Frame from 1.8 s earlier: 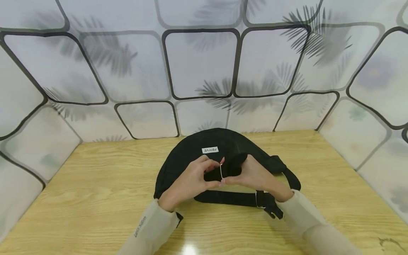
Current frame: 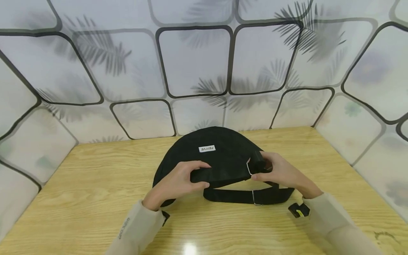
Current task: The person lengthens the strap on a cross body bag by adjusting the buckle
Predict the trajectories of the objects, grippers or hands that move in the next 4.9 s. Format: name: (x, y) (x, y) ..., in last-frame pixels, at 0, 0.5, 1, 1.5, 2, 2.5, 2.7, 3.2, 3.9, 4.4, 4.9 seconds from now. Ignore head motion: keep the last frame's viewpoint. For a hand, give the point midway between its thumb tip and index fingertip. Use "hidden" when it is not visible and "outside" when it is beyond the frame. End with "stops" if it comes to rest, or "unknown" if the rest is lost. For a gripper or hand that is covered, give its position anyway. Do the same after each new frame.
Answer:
left hand: (211, 176) (201, 176) (190, 176) (207, 169) (241, 170) (254, 175) (254, 175) (252, 172) (256, 167) (253, 164) (257, 170)
right hand: (251, 171) (255, 170) (262, 171) (259, 170) (255, 170) (253, 170) (252, 170) (259, 163) (257, 160) (260, 173) (256, 171)

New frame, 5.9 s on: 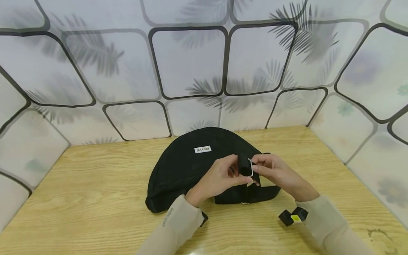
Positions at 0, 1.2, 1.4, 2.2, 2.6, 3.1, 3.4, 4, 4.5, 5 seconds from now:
left hand: (248, 174) (251, 175) (247, 172) (245, 173) (241, 175) (240, 170) (236, 172) (228, 175) (218, 175) (204, 179)
right hand: (250, 170) (248, 165) (248, 165) (242, 166) (240, 167) (242, 168) (247, 170) (253, 173) (258, 174) (258, 176)

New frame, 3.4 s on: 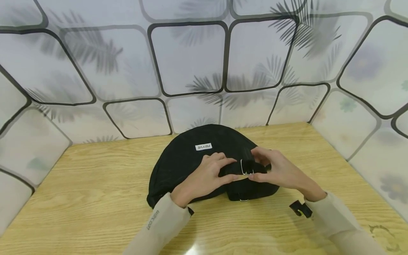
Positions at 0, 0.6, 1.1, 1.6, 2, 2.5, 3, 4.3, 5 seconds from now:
left hand: (237, 169) (229, 172) (219, 172) (205, 176) (184, 180) (172, 185) (157, 193) (134, 203) (175, 189)
right hand: (248, 167) (254, 170) (259, 171) (259, 173) (260, 175) (258, 178) (254, 182) (268, 182) (272, 183)

